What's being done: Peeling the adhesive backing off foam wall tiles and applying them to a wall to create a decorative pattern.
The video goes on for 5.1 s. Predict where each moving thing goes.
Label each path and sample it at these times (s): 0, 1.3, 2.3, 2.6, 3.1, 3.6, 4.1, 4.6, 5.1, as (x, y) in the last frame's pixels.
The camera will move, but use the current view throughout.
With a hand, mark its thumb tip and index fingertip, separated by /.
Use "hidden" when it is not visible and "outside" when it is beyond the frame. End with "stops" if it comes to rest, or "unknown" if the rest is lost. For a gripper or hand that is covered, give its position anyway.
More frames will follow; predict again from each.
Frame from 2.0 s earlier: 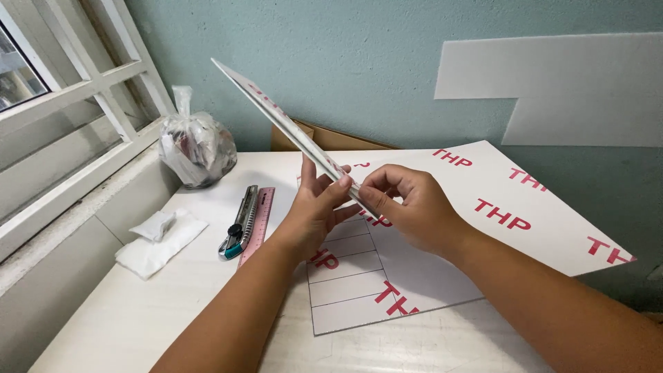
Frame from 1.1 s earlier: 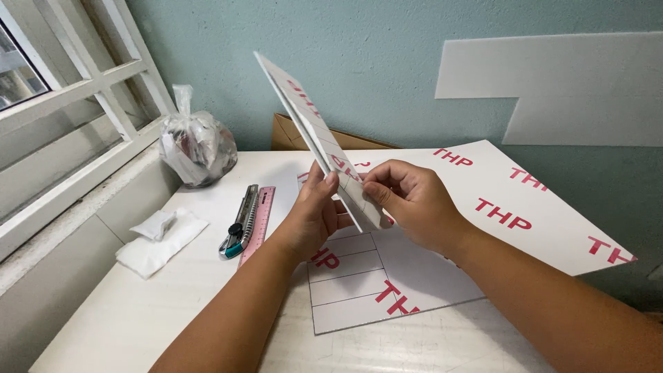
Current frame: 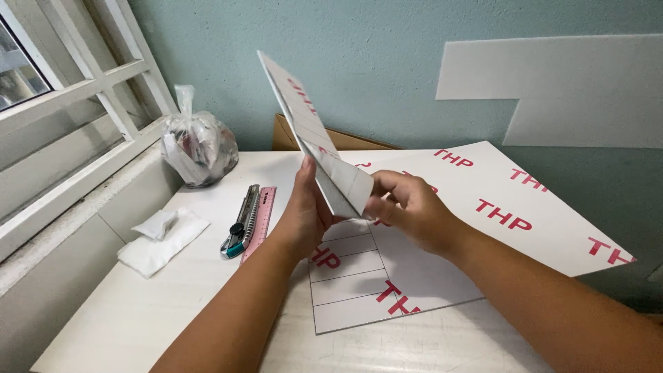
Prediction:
silver textured foam tile strip: (314, 143) (332, 163) (311, 194) (307, 193) (319, 162) (315, 162) (299, 152) (318, 167) (323, 176)
white THP backing paper strip: (336, 166) (348, 173) (350, 185) (349, 183) (367, 164) (364, 170) (354, 169) (376, 177) (382, 178)
left hand: (309, 147)/(338, 145) (298, 143)/(360, 166) (265, 143)/(330, 172) (243, 141)/(312, 165) (228, 139)/(299, 154) (284, 188)/(320, 157) (321, 211)/(309, 156) (354, 213)/(341, 171) (350, 235)/(367, 223)
right hand: (363, 198)/(357, 201) (374, 183)/(371, 189) (378, 172)/(378, 176) (383, 174)/(383, 180) (410, 155)/(410, 157) (405, 166)/(405, 168) (392, 173)/(391, 178) (414, 165)/(411, 171) (415, 164)/(414, 166)

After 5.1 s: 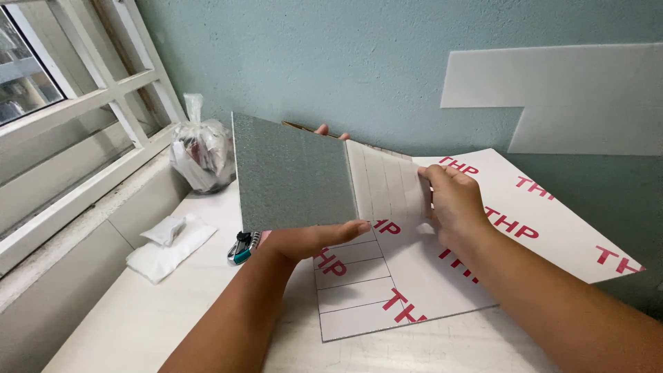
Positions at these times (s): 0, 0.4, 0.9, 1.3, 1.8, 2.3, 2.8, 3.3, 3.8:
silver textured foam tile strip: (326, 181) (295, 157) (270, 160) (256, 152) (276, 157) (278, 157) (280, 162) (259, 163) (201, 160)
white THP backing paper strip: (384, 183) (362, 174) (344, 176) (350, 179) (335, 204) (326, 203) (324, 202) (320, 199) (303, 199)
left hand: (353, 240)/(370, 228) (306, 189)/(298, 166) (238, 156)/(254, 131) (243, 163)/(269, 117) (255, 162)/(308, 123) (240, 153)/(303, 138) (238, 146)/(298, 141) (203, 143)/(261, 130) (137, 157)/(190, 127)
right hand: (418, 170)/(417, 172) (413, 172)/(411, 175) (408, 172)/(406, 175) (417, 170)/(415, 171) (360, 217)/(377, 157) (345, 242)/(339, 180) (351, 238)/(337, 203) (366, 230)/(345, 202) (362, 231)/(338, 205)

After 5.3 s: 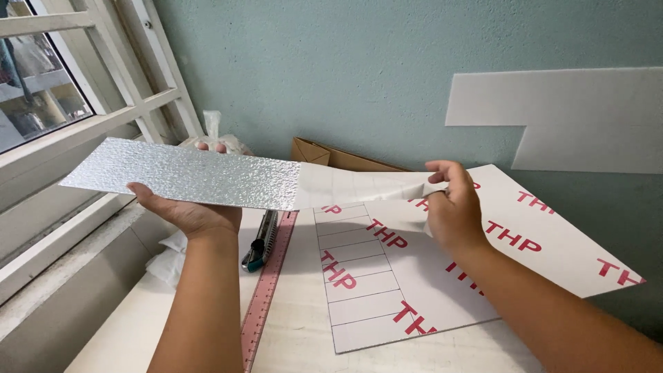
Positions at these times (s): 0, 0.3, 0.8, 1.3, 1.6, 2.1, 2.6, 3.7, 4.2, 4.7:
silver textured foam tile strip: (192, 175) (187, 179) (302, 202) (313, 208) (326, 210) (370, 207) (435, 200) (418, 205) (429, 216) (424, 213)
white THP backing paper strip: (363, 186) (423, 147) (396, 184) (394, 253) (411, 274) (411, 274) (378, 249) (329, 225) (339, 198) (356, 191)
left hand: (130, 182)/(163, 149) (136, 187)/(165, 148) (245, 155)/(298, 137) (250, 161)/(321, 149) (259, 164)/(334, 157) (300, 178)/(353, 217) (347, 224)/(338, 198) (300, 201)/(296, 189) (299, 173)/(305, 168) (331, 170)/(341, 170)
right hand: (437, 197)/(429, 170) (452, 178)/(457, 166) (400, 203)/(407, 192) (380, 223)/(377, 210) (395, 192)/(381, 186) (407, 194)/(391, 180) (465, 184)/(453, 175) (455, 166)/(429, 186) (444, 169)/(434, 197) (425, 189)/(441, 187)

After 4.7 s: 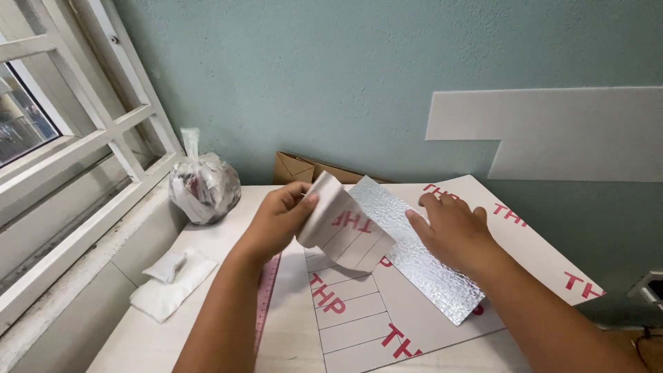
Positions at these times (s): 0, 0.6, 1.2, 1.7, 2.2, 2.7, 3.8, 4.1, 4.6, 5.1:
silver textured foam tile strip: (409, 249) (402, 244) (402, 215) (461, 234) stops
white THP backing paper strip: (344, 228) (304, 299) (308, 298) (356, 287) (374, 282) (386, 275) (384, 262) (373, 259) (372, 242) (370, 227)
left hand: (317, 198)/(327, 196) (330, 233)/(338, 248) (323, 229)/(331, 249) (341, 230)/(358, 228) (340, 220)/(348, 186) (355, 236)/(352, 210) (359, 228)/(356, 213) (353, 229)/(349, 203) (352, 235)/(351, 215) (353, 235)/(354, 224)
right hand: (409, 212)/(423, 205) (395, 260)/(423, 220) (421, 231)/(417, 230) (388, 222)/(369, 206) (385, 218)/(385, 213) (386, 211)/(386, 202) (397, 231)/(385, 232) (391, 232)/(382, 200) (390, 230)/(378, 198) (389, 238)/(373, 210)

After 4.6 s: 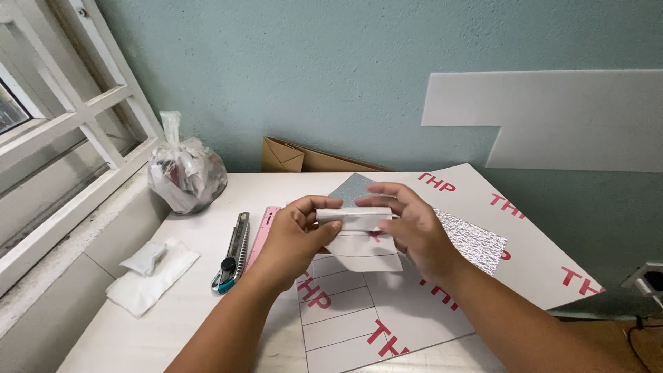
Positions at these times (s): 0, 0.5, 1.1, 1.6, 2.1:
white THP backing paper strip: (360, 236) (359, 219) (358, 219) (354, 216) (359, 222)
left hand: (340, 227)/(340, 206) (342, 228)/(344, 216) (349, 241)/(348, 208) (363, 237)/(355, 221) (361, 238)/(362, 232)
right hand: (380, 223)/(369, 188) (380, 231)/(364, 201) (369, 223)/(373, 201) (386, 199)/(369, 190) (361, 227)/(372, 192)

